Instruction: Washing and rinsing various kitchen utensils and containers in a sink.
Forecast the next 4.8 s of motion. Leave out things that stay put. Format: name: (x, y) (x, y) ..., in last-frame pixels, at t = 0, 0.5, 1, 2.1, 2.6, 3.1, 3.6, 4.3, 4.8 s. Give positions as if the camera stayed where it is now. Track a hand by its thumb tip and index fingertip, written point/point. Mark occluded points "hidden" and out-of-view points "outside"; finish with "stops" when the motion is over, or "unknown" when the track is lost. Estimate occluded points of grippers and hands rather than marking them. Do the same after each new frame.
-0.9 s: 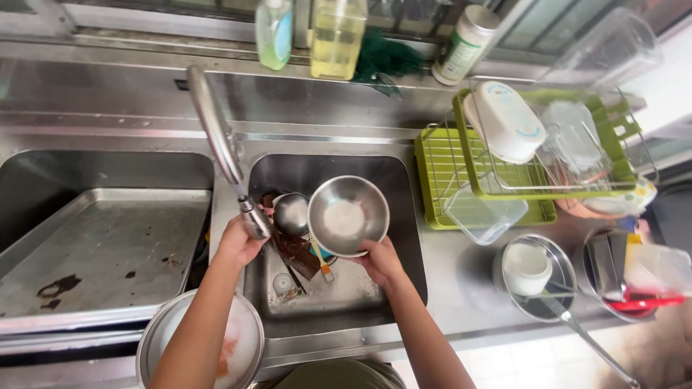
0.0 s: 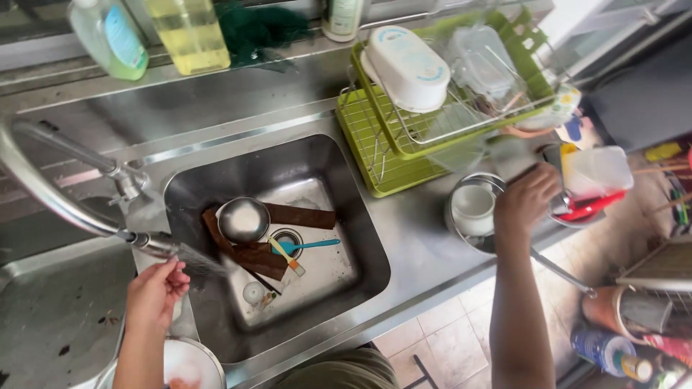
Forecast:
shallow steel bowl: (517, 162) (444, 187) (406, 174) (414, 175) stops
chrome faucet with pull-out spray head: (155, 244) (155, 244) (168, 244) (173, 255) (155, 240) stops
blue spatula and yellow pastry brush: (292, 250) (292, 250) (292, 250) (288, 259) (298, 243) (278, 243) (274, 259) (282, 262) (284, 260)
soapy orange sponge: (182, 383) (182, 383) (182, 383) (182, 383) (182, 383) (173, 360) (168, 367) (239, 241) (216, 238)
left hand: (172, 262)/(177, 265) (145, 287)/(136, 278) (159, 232)/(153, 235) (163, 240)/(158, 232) (167, 367)/(151, 342) (174, 368)/(153, 343) (161, 369)/(150, 358) (245, 246)/(243, 235) (227, 235)/(225, 231)
right hand: (521, 181)/(536, 163) (455, 190)/(460, 176) (385, 197)/(382, 160) (290, 264)/(295, 247) (286, 247)/(285, 245) (251, 243)/(247, 234) (248, 241)/(234, 238) (263, 244)/(250, 237) (263, 248)/(253, 240)

